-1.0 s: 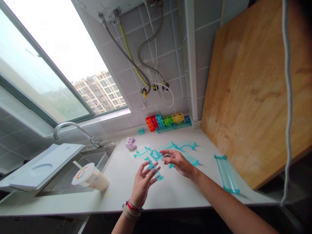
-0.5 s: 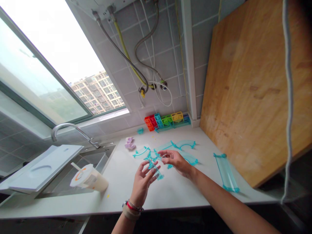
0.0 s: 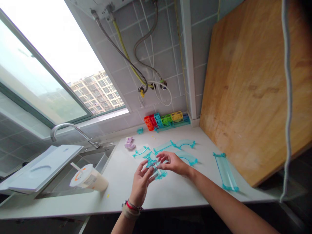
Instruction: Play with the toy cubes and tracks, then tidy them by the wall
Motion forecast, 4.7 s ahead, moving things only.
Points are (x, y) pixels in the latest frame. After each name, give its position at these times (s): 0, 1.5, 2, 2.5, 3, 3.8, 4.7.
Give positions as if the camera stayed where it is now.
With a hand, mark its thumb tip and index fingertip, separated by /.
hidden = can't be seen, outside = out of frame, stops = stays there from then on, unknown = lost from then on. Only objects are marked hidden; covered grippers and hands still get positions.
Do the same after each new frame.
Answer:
stacked teal curved track pair: (155, 166) (163, 153) (175, 125) (177, 126) (179, 126) (180, 128) (194, 133)
left hand: (152, 167)/(148, 161) (161, 157)/(162, 160) (160, 160)/(165, 161) (160, 158)/(165, 159) stops
right hand: (158, 168)/(156, 159) (163, 158)/(164, 147) (179, 126)/(177, 122) (181, 124)/(182, 120) (192, 129)/(192, 128) (184, 130)/(184, 127) (192, 132)/(195, 132)

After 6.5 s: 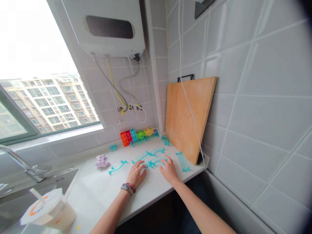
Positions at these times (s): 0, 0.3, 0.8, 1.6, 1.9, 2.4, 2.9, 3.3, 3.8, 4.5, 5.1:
teal curved track piece: (157, 162) (158, 162) (157, 164) (155, 164) (150, 165) (152, 164) (150, 167) (149, 168) stops
teal curved track piece: (146, 166) (144, 164) (122, 161) (134, 167) (138, 169) (142, 171) (142, 170) (143, 171) (142, 171) (146, 171) (146, 171)
left hand: (145, 169)/(147, 168) (144, 166)/(144, 166) (120, 161)/(121, 163) (132, 164)/(135, 160) (136, 165)/(142, 162) (141, 168)/(144, 164) (140, 167)/(145, 163) (141, 167)/(145, 164) (141, 168)/(145, 163) (144, 171)/(146, 162) (144, 174)/(147, 163)
right hand: (161, 165)/(160, 160) (163, 164)/(161, 161) (163, 166)/(162, 164) (160, 167)/(157, 158) (151, 167)/(148, 160) (150, 166)/(151, 159) (149, 169)/(150, 162) (150, 170)/(150, 163) (152, 171)/(149, 163) stops

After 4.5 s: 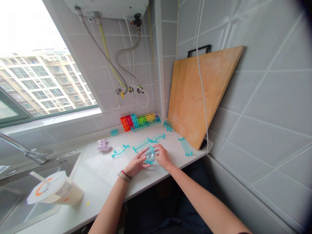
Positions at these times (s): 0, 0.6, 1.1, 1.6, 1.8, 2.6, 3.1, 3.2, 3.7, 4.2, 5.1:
teal curved track piece: (151, 155) (151, 155) (151, 152) (147, 153) (147, 150) (139, 126) (124, 129) (123, 129) (139, 131) (145, 130) (156, 125)
teal curved track piece: (149, 156) (149, 156) (150, 154) (146, 154) (146, 151) (138, 127) (123, 130) (122, 130) (139, 131) (144, 130) (156, 125)
left hand: (147, 157)/(149, 148) (148, 159)/(149, 149) (148, 158)/(148, 149) (141, 155)/(143, 150) (142, 152)/(140, 145) (138, 129)/(136, 125) (123, 129)/(121, 127) (122, 130)/(120, 129) (138, 131)/(137, 128) (147, 135)/(143, 131) (155, 127)/(154, 125)
right hand: (156, 155)/(152, 148) (156, 155)/(153, 148) (158, 153)/(156, 145) (154, 149)/(152, 148) (154, 149)/(153, 148) (154, 150)/(153, 150) (153, 153)/(151, 155) (153, 153)/(151, 155) (152, 155)/(150, 158) stops

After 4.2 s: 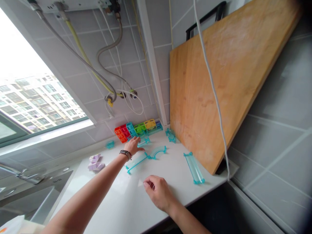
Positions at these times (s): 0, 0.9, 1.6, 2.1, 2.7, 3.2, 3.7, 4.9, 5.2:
stacked teal curved track pair: (171, 136) (171, 136) (171, 136) (171, 136) (168, 136) (154, 136) (134, 143) (137, 142) (137, 142)
teal curved track piece: (143, 141) (157, 133) stops
teal curved track piece: (142, 142) (157, 134) stops
left hand: (145, 148)/(141, 143) (156, 137)/(155, 134) (151, 142)/(151, 141) (136, 167)/(140, 166) (141, 172)/(145, 172) (142, 174)/(147, 173) (143, 174)/(147, 174) (136, 168)/(134, 157) (135, 167)/(134, 157)
right hand: (146, 184)/(144, 187) (145, 187)/(143, 190) (145, 188)/(142, 189) (148, 170)/(148, 172) (167, 135)/(169, 132) (156, 133)/(158, 133) (137, 142)/(138, 140) (164, 155)/(161, 151) (163, 153)/(161, 152)

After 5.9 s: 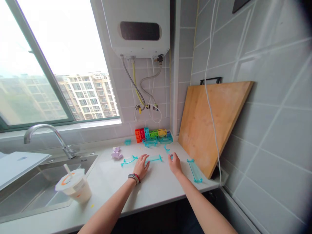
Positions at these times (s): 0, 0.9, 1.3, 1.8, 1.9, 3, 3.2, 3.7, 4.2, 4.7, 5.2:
teal curved track piece: (168, 153) (165, 156) (163, 159) (151, 163) (154, 160) (150, 163) (154, 162) (160, 159) (155, 167) (153, 169) (151, 169)
teal curved track piece: (129, 162) (130, 158) (138, 158) (139, 161) (139, 161) (137, 161) (137, 160) (144, 166) (145, 166) (146, 168) (147, 169)
left hand: (148, 163)/(149, 157) (132, 160)/(130, 162) (140, 159)/(136, 162) (140, 160)/(144, 165) (140, 160)/(144, 165) (138, 161)/(143, 159) (138, 160)/(142, 159) (146, 166)/(147, 165) (145, 164)/(150, 166) (146, 165)/(150, 168) (147, 165)/(148, 173)
right hand: (169, 156)/(170, 159) (167, 159)/(168, 161) (164, 161)/(168, 164) (146, 166)/(148, 170) (150, 163)/(150, 169) (148, 168)/(150, 165) (151, 163)/(154, 163) (160, 157)/(162, 160) (155, 160)/(156, 164) (154, 161)/(155, 165) (152, 162)/(155, 166)

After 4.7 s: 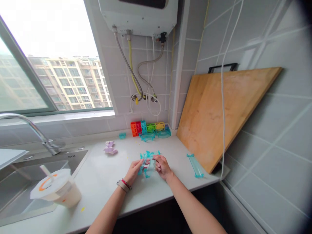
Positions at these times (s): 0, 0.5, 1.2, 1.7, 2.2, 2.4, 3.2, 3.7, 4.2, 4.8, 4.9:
teal curved track piece: (152, 164) (151, 164) (151, 162) (151, 154) (150, 155) (149, 155) (147, 156) (142, 158) (143, 156) (140, 158) (138, 158)
teal curved track piece: (144, 163) (146, 164) (147, 165) (149, 155) (148, 156) (147, 156) (146, 156) (141, 158) (142, 156) (138, 158) (137, 158)
left hand: (145, 160)/(149, 164) (145, 160)/(147, 169) (146, 160)/(147, 168) (144, 161)/(146, 157) (140, 157)/(144, 156) (138, 156)/(145, 156) (135, 154)/(143, 155) (134, 154)/(137, 153) (138, 156)/(136, 150) (134, 156)/(134, 152) (133, 156)/(133, 153)
right hand: (154, 156)/(155, 160) (152, 157)/(154, 161) (154, 155)/(156, 159) (161, 150)/(161, 155) (161, 150)/(156, 153) (159, 151)/(155, 154) (158, 153)/(151, 156) (149, 163)/(147, 158) (146, 167)/(148, 157) (146, 164)/(146, 161) (146, 164)/(146, 161)

